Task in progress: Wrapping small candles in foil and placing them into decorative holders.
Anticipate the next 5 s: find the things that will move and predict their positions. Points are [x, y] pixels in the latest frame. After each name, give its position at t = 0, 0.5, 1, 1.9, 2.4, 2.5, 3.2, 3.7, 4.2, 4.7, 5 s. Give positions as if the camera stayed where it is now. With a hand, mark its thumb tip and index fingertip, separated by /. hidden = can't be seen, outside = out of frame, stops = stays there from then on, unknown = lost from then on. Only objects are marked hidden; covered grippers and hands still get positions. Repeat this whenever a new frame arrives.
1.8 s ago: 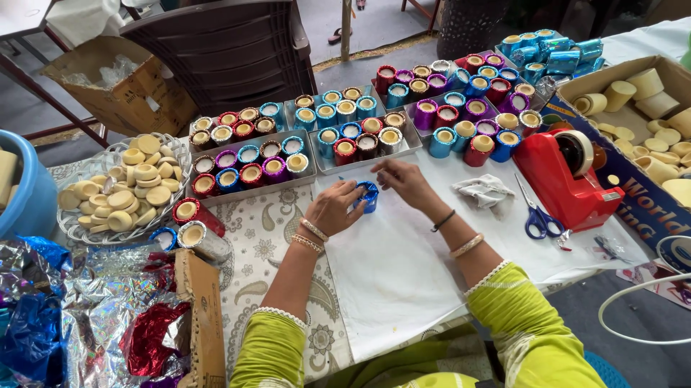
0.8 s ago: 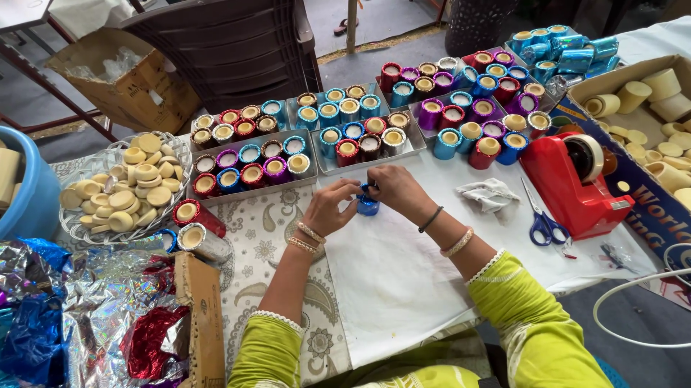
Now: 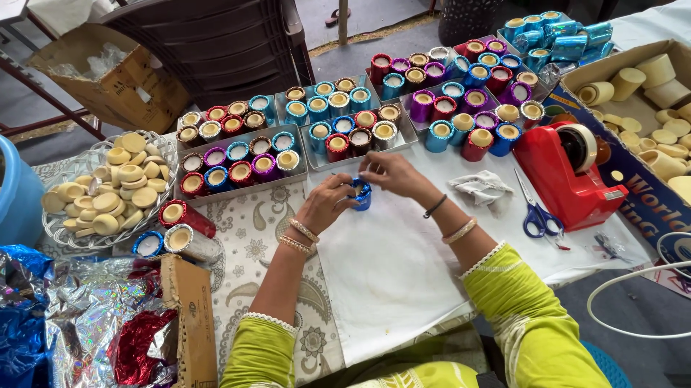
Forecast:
piece of clear tape: hidden hidden hidden hidden hidden hidden hidden hidden [598, 165] [609, 188] [552, 220]
right hand: [361, 177]/[364, 173] [363, 205]/[363, 196] [364, 203]/[361, 195] [362, 201]/[363, 191] [364, 202]/[362, 189] [364, 200]/[359, 182] [616, 180]/[618, 178] [596, 173]/[610, 172] [610, 172]/[612, 173] [612, 195]/[612, 194] [563, 218]/[562, 217]

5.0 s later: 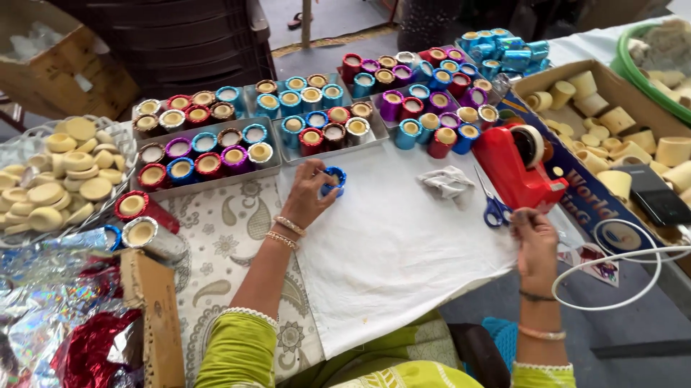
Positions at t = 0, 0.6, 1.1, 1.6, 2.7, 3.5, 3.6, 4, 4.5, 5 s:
piece of clear tape: [512, 216] [337, 176] [333, 177] [333, 175] hidden hidden hidden hidden hidden hidden
left hand: [336, 192]/[330, 184] [339, 193]/[335, 185] [339, 194]/[332, 184] [339, 193]/[329, 180] [339, 191]/[335, 181] [333, 183]/[330, 164] [328, 175]/[328, 158] [328, 171]/[327, 164] [332, 177]/[330, 171] [336, 181]/[334, 171]
right hand: [521, 213]/[520, 213] [340, 177]/[340, 176] [337, 181]/[341, 181] [336, 184]/[340, 181] [346, 186]/[341, 180] [342, 174]/[345, 172] [342, 173]/[345, 171] [342, 170]/[335, 160] [350, 174]/[340, 172] [349, 202]/[346, 192]

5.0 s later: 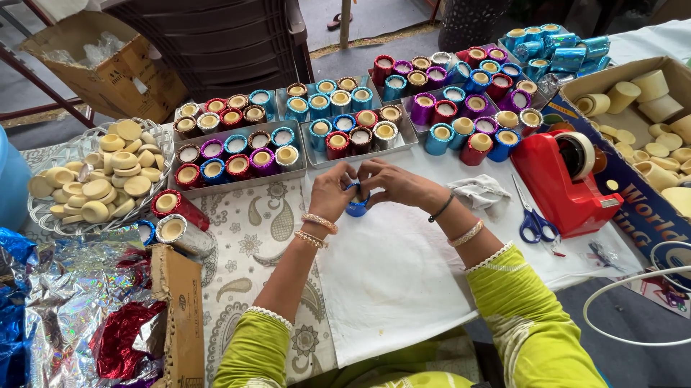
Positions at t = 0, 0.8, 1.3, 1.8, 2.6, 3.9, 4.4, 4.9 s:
left hand: [356, 188]/[354, 177] [352, 186]/[351, 182] [355, 191]/[349, 190] [351, 183]/[349, 181] [353, 188]/[347, 185] [355, 200]/[358, 191] stops
right hand: [367, 211]/[364, 200] [359, 186]/[357, 179] [361, 186]/[367, 179] [359, 188]/[367, 181] [368, 208]/[362, 197] [370, 199]/[360, 177] [362, 184]/[365, 180] [367, 174]/[365, 170]

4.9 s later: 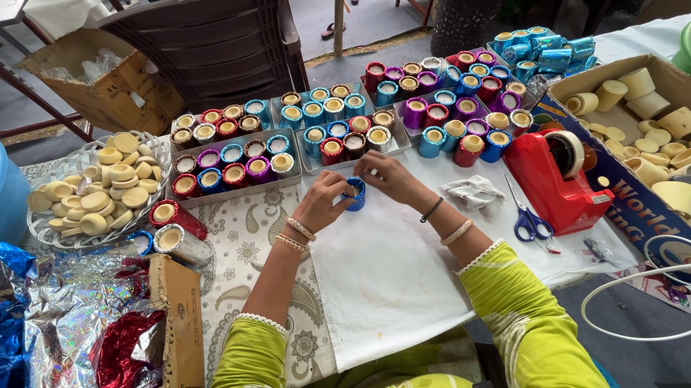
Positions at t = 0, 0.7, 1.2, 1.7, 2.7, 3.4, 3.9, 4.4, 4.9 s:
left hand: [353, 203]/[351, 194] [333, 190]/[338, 181] [340, 200]/[342, 184] [342, 198]/[339, 183] [334, 191]/[341, 180] [335, 198]/[340, 195] [333, 187]/[341, 180] [339, 192]/[342, 178] [339, 195]/[339, 187]
right hand: [361, 178]/[359, 175] [357, 179]/[359, 174] [355, 191]/[356, 185] [356, 208]/[354, 198] stops

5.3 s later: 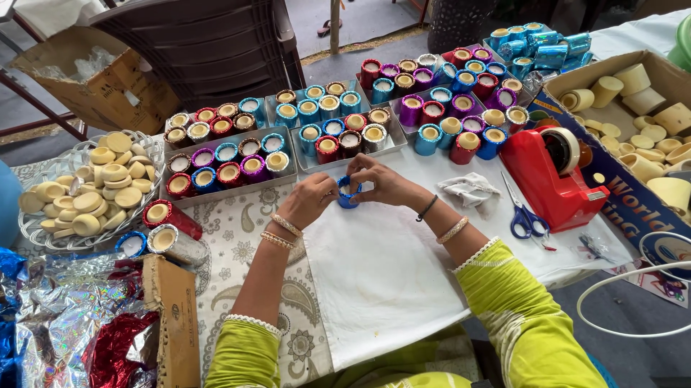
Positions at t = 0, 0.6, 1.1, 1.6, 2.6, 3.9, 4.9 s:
left hand: [337, 198]/[333, 191] [335, 196]/[335, 191] [323, 190]/[316, 188] [318, 177]/[315, 171] [315, 164]/[306, 147] [343, 187]/[349, 179] [351, 199]/[346, 179]
right hand: [352, 204]/[354, 195] [352, 204]/[355, 195] [352, 204]/[355, 196] [352, 204]/[354, 195] [351, 205]/[353, 195] [353, 176]/[354, 175] [359, 197]/[353, 187]

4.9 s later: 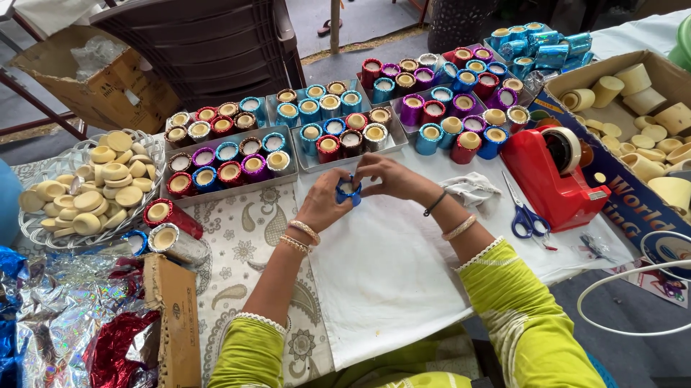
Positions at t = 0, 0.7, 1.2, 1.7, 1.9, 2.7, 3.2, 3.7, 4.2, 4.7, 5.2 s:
right hand: [360, 196]/[354, 186] [352, 194]/[352, 183] [356, 192]/[353, 182] [356, 192]/[352, 179] [360, 189]/[353, 169] [600, 183]/[605, 178] [587, 174]/[595, 175] [589, 178]/[590, 176] [602, 182]/[610, 176] [604, 183]/[626, 179] [608, 185]/[630, 183]

